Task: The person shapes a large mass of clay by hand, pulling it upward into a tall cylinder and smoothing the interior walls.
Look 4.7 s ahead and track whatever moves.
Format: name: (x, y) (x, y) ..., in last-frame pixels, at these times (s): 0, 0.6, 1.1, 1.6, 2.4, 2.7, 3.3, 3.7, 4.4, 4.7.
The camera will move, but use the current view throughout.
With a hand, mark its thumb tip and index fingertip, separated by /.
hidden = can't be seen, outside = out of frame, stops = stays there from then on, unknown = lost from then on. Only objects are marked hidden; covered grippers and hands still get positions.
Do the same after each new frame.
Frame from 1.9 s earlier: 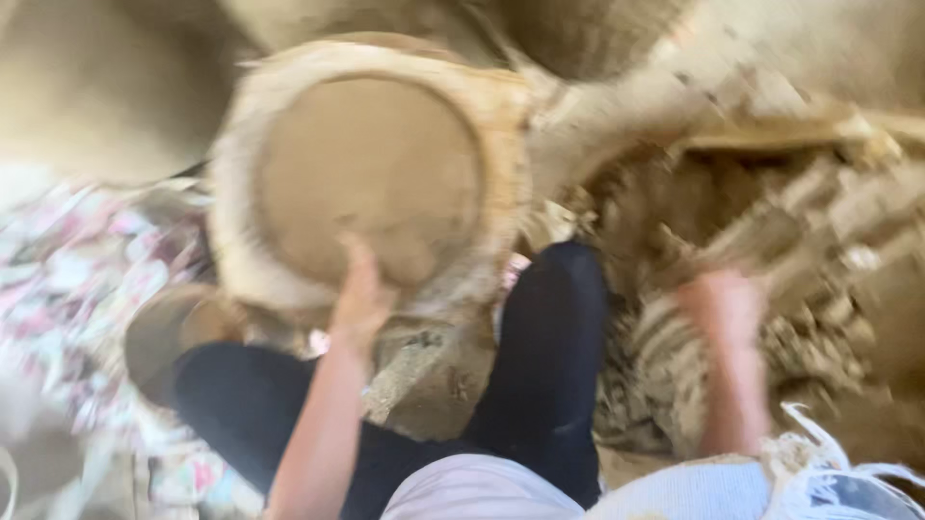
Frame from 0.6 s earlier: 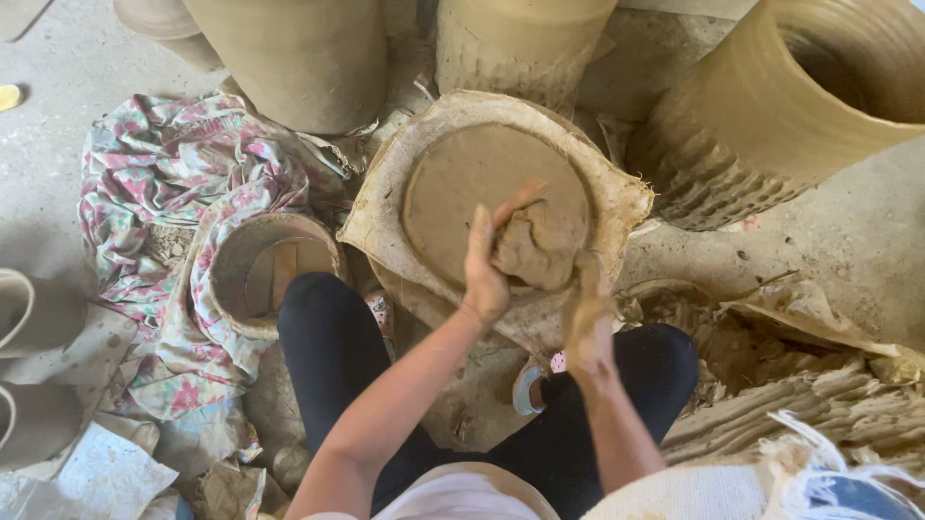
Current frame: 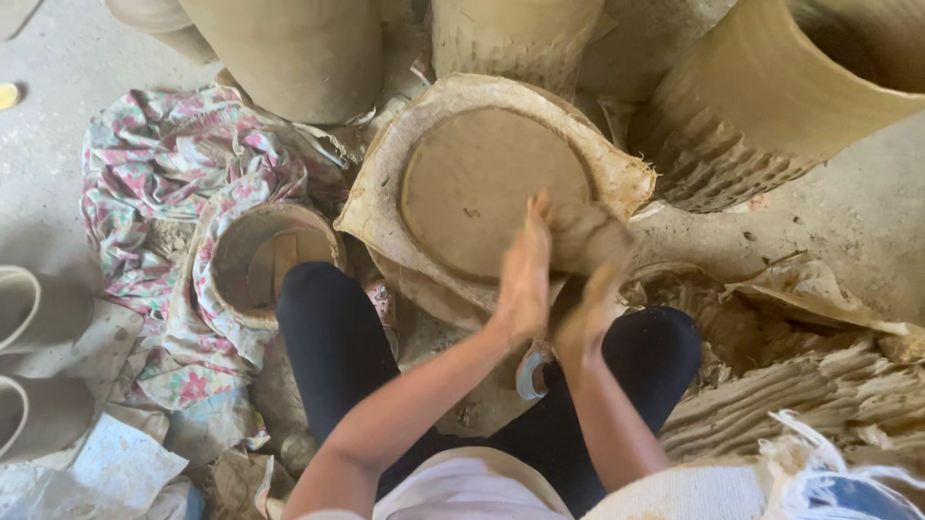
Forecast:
large piece of clay: (585, 240) (562, 243) (594, 253) (574, 253) (584, 254) (580, 250) (585, 257) (585, 255) (592, 254) (600, 266)
left hand: (509, 208)/(542, 188) (531, 217)/(516, 174) (547, 206)/(541, 166) (491, 235)/(483, 198) (537, 206)/(527, 129) (532, 228)/(528, 187) (538, 198)/(548, 163) (548, 228)/(526, 181) (564, 228)/(530, 179) (577, 233)/(549, 160)
right hand: (630, 259)/(609, 230) (617, 267)/(610, 238) (603, 253)/(604, 236) (611, 209)/(608, 208) (695, 233)/(625, 181) (649, 232)/(623, 204) (630, 251)/(616, 220) (632, 223)/(593, 218) (659, 234)/(611, 227) (649, 259)/(611, 212)

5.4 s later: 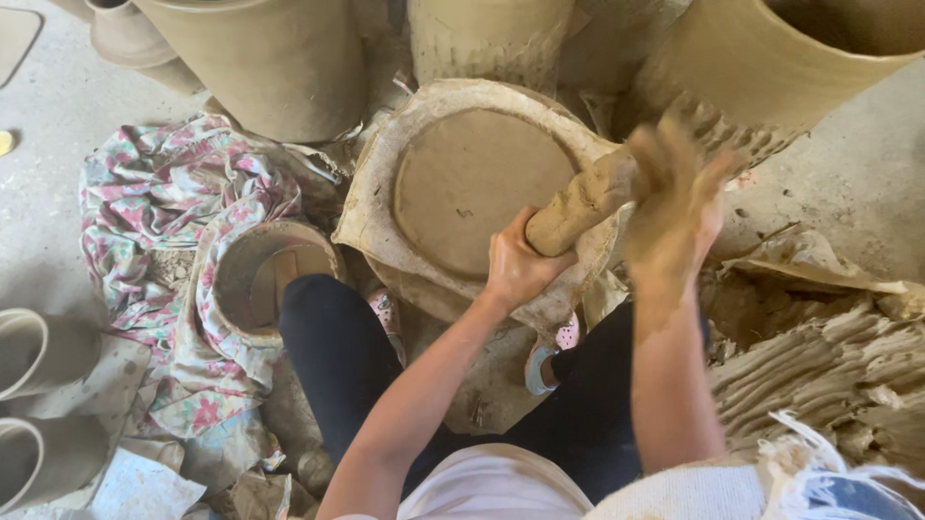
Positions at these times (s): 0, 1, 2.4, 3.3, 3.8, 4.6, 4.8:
large piece of clay: (581, 202) (556, 190) (575, 189) (581, 169) (612, 174) (594, 179) (617, 160)
left hand: (573, 251)/(554, 216) (585, 254)/(572, 203) (506, 174)/(585, 184) (495, 174)/(564, 191) (517, 198)/(551, 242) (503, 190)/(564, 218) (510, 202)/(565, 239)
right hand: (689, 166)/(632, 151) (556, 123)/(540, 129) (672, 48)/(644, 40) (702, 18)/outside (815, 62)/(706, 113) outside/(674, 44) outside/(713, 36)

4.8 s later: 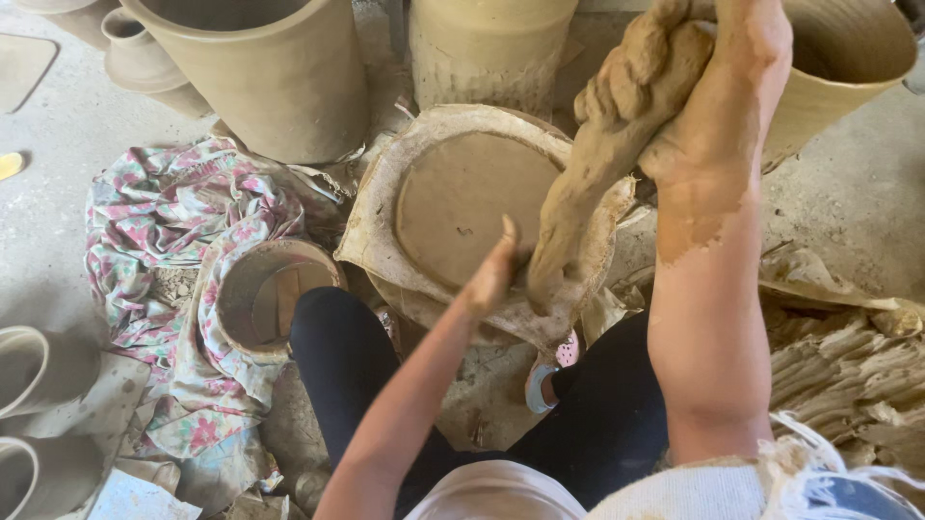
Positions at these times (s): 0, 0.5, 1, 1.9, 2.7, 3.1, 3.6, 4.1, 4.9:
pottery wheel with sack cloth and round clay base: (484, 214) (484, 214) (484, 214) (484, 214) (484, 214) (484, 214) (484, 214) (484, 214) (494, 183)
large piece of clay: (593, 166) (622, 181) (632, 150) (563, 168) (573, 151) (577, 154) (621, 183) (578, 251) (557, 259)
left hand: (500, 218)/(554, 253) (495, 233)/(540, 245) (518, 229)/(530, 264) (470, 214)/(525, 239) (494, 230)/(529, 245) (489, 235)/(516, 237) (507, 292)/(493, 270) (432, 287)/(442, 273) (433, 289)/(434, 277)
right hand: outside/(665, 57) outside (792, 45)/(685, 52) (698, 7)/(619, 54) (755, 9)/(665, 85) (794, 38)/(699, 99) (781, 108)/(704, 147) (702, 196)/(653, 215) (657, 194)/(616, 213)

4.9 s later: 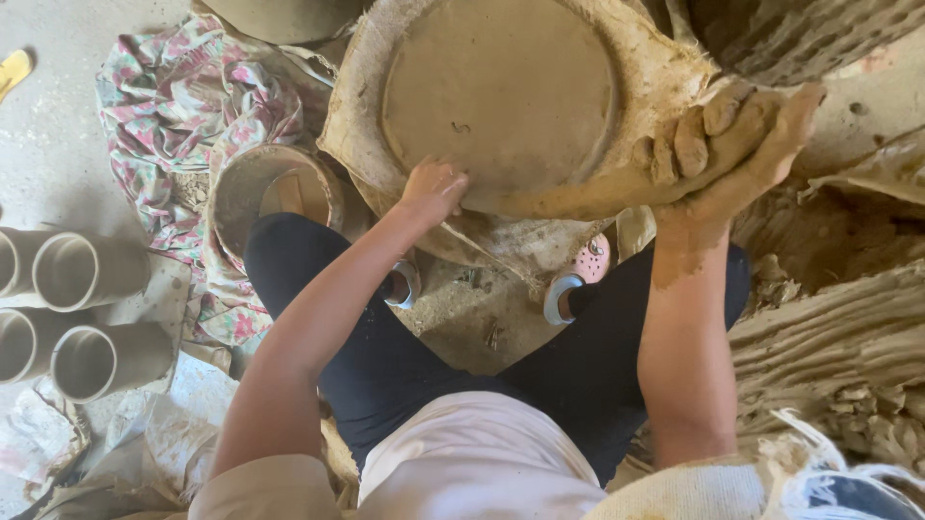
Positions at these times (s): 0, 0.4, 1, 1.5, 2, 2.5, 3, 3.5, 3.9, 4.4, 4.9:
pottery wheel with sack cloth and round clay base: (499, 95) (510, 98) (513, 97) (513, 97) (515, 94) (521, 95) (513, 89) (506, 88) (509, 91) stops
large piece of clay: (614, 191) (596, 189) (580, 189) (561, 186) (548, 189) (524, 195) (505, 194) (493, 195) (488, 197) (431, 178) (419, 162)
left hand: (456, 206)/(459, 189) (459, 205)/(470, 181) (462, 192)/(463, 189) (463, 197)/(467, 194) (470, 191)/(470, 191) (471, 195)/(473, 192) (471, 187)/(472, 189) (472, 190)/(477, 186) (477, 186)/(480, 183) stops
right hand: (819, 111)/(721, 140) (794, 102)/(700, 131) (751, 93)/(671, 122) (706, 94)/(640, 116) (683, 101)/(629, 121) (645, 114)/(604, 134) (611, 117)/(587, 126) (578, 128)/(568, 116) (558, 159)/(572, 125) (560, 192)/(560, 151) (557, 196)/(549, 158)

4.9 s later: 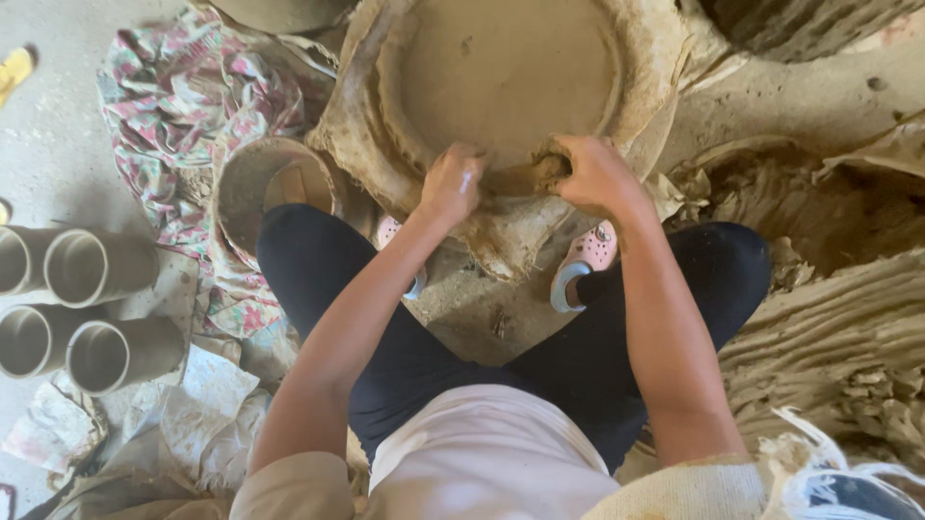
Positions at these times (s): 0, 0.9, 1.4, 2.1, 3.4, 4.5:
large piece of clay: (413, 147) (400, 130) (402, 123) (400, 91) (403, 108) (403, 108)
small lump of clay: hidden hidden hidden hidden outside (717, 365)
left hand: (474, 175)/(483, 165) (489, 171)/(492, 168) (492, 169)/(499, 160) (499, 166)/(505, 162) (505, 195)/(513, 176) (504, 220)/(513, 167)
right hand: (554, 179)/(546, 139) (542, 173)/(525, 134) (549, 173)/(536, 144) (541, 175)/(535, 161) (892, 339)/outside (739, 345)/(762, 344)

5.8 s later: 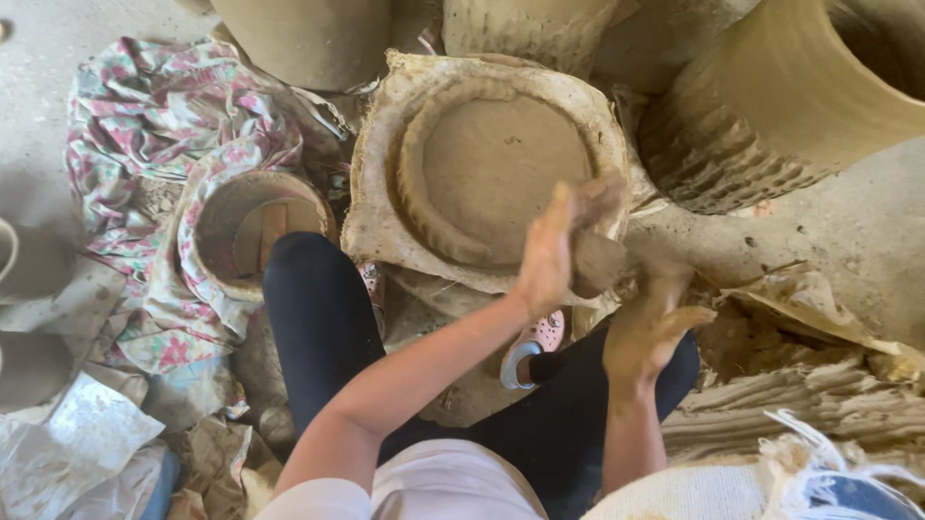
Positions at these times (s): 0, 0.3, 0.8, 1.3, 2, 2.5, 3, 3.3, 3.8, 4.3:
small lump of clay: (600, 260) (616, 285) (633, 251) (624, 266) (616, 264) (538, 225) (548, 223) (553, 224) (567, 257) (576, 277)
extra handful of clay: hidden hidden hidden hidden hidden hidden (683, 391) (676, 394) (846, 363) (632, 281)
left hand: (573, 200)/(616, 194) (605, 249)/(591, 211) (614, 252)/(581, 187) (595, 293)/(602, 249) (593, 290)/(595, 248) (569, 269)/(559, 233) (565, 259)/(550, 233) (572, 260)/(553, 229) (573, 309)/(559, 241) (580, 312)/(572, 261)
right hand: (677, 286)/(630, 281) (669, 273)/(631, 280) (666, 244)/(636, 258) (728, 268)/(674, 224) (718, 247)/(647, 229) (777, 344)/(844, 335) (651, 400)/(680, 391) (639, 398)/(665, 402) (786, 345)/(808, 329) (634, 281)/(683, 264)

